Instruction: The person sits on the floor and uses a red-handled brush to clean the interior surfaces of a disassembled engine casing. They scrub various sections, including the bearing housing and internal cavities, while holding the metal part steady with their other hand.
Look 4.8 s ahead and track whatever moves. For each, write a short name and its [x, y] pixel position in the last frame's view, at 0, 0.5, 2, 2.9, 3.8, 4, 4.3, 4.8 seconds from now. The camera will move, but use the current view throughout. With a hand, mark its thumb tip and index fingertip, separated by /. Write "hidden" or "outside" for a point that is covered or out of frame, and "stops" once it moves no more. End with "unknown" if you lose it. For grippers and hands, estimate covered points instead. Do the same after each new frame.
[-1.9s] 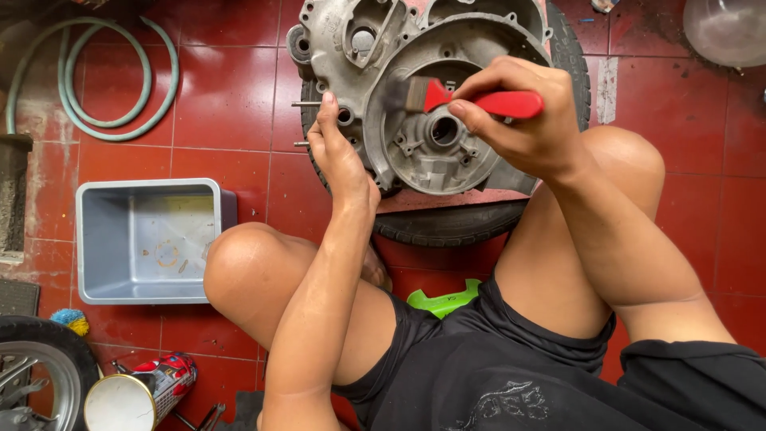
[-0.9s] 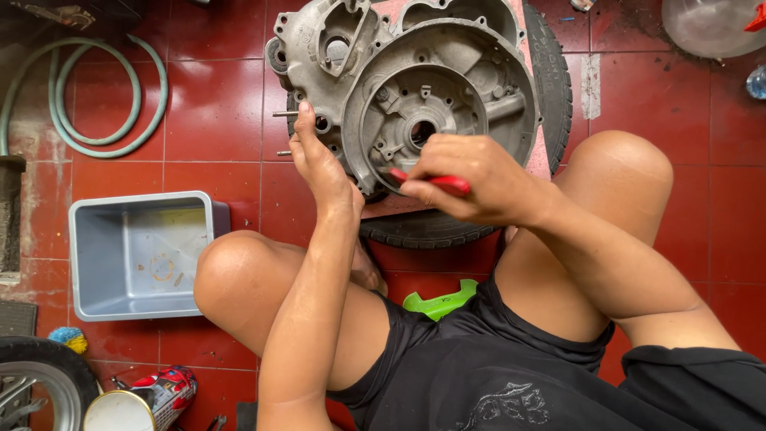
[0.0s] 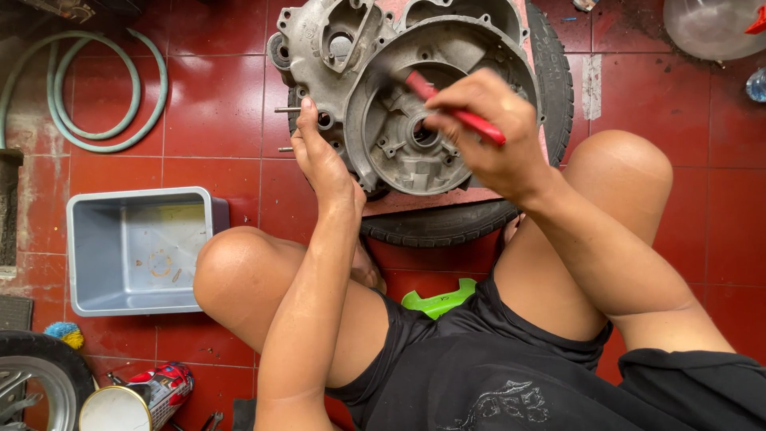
red-handled brush: [443, 104] [464, 77] [549, 76] [443, 140] [418, 182] [453, 153] [444, 150] [453, 158]
left hand: [306, 104]/[315, 113] [305, 105]/[316, 118] [308, 104]/[301, 114] [300, 114]/[312, 131] [299, 103]/[309, 122] stops
right hand: [426, 119]/[431, 104] [454, 89]/[456, 74] [535, 72]/[541, 75] [438, 152]/[428, 139] [415, 191]/[402, 185] [440, 162]/[427, 152] [428, 165]/[420, 149] [440, 163]/[434, 159]

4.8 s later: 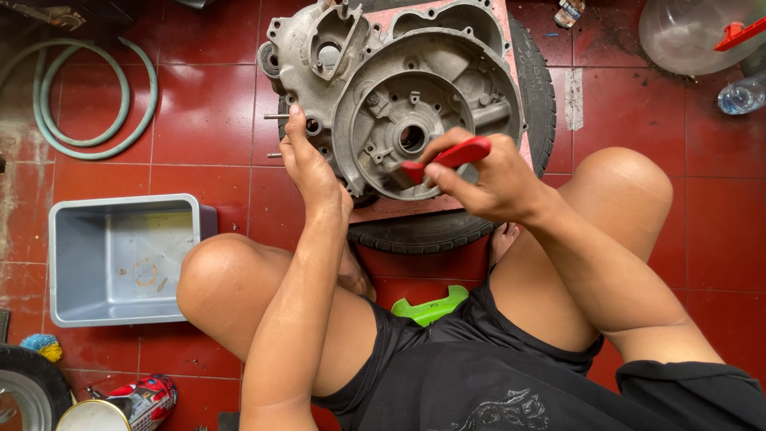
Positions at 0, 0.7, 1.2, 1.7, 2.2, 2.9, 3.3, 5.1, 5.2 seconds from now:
red-handled brush: [439, 162] [461, 116] [465, 107] [464, 112] [475, 132] [465, 162] [472, 121] hidden [386, 18]
left hand: [293, 109]/[303, 127] [296, 110]/[297, 116] [294, 110]/[299, 113] [295, 110]/[303, 118] [292, 109]/[302, 129] [291, 107]/[302, 128] [293, 109]/[304, 127] [264, 133]/[283, 134] [265, 132]/[283, 136]
right hand: [427, 167]/[421, 163] [458, 125]/[453, 113] [461, 112]/[458, 102] [457, 116]/[457, 105] [461, 129]/[465, 133] [437, 159]/[455, 163] [448, 123]/[457, 121] unknown

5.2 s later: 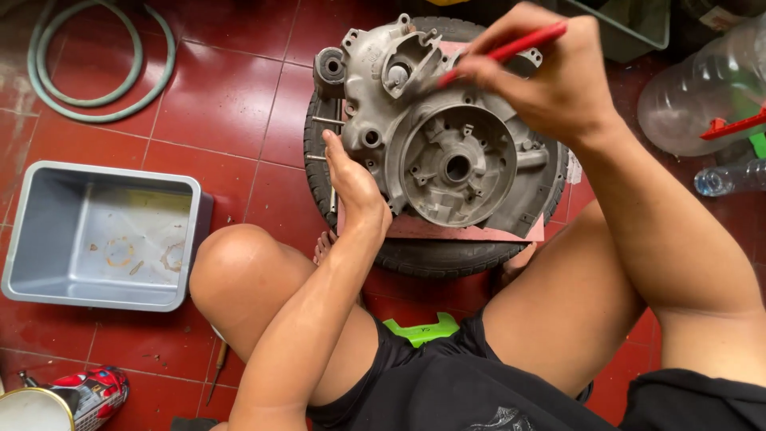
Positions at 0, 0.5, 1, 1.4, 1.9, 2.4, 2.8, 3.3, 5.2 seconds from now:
red-handled brush: [488, 59] [415, 75] [400, 48] [374, 81] [402, 111] [409, 134] [384, 175] [382, 149] [449, 60]
grey metal engine casing: [440, 126] [435, 130] [433, 132] [434, 133] [433, 138] [444, 137] [439, 111] [440, 104] [442, 131]
left hand: [324, 136]/[326, 141] [322, 136]/[325, 142] [322, 137]/[327, 141] [321, 138]/[328, 137] [319, 139]/[331, 131] [307, 138]/[354, 130] [300, 141]/[351, 128] [299, 142]/[351, 128] [346, 132]/[350, 136]
right hand: [460, 49]/[469, 46] [391, 73]/[409, 59] [364, 52]/[366, 31] [356, 96]/[361, 85] [380, 125]/[374, 118] [374, 153]/[379, 139] [367, 186]/[360, 176] [360, 160]/[350, 139] [445, 50]/[437, 73]

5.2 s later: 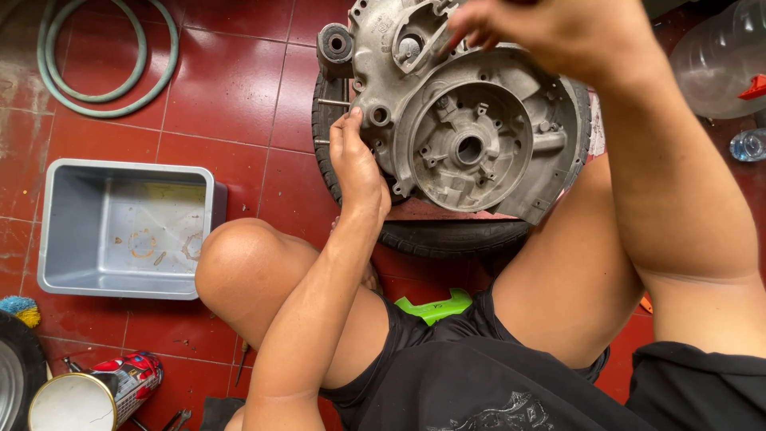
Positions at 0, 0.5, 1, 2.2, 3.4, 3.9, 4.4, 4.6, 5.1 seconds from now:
red-handled brush: [461, 26] [437, 18] [411, 9] [365, 114] [485, 42] [599, 32] [633, 115] [581, 203] [573, 149]
left hand: [354, 112]/[359, 117] [354, 111]/[359, 116] [354, 111]/[359, 118] [330, 122]/[357, 114] [318, 120]/[356, 113] [327, 111]/[356, 107] stops

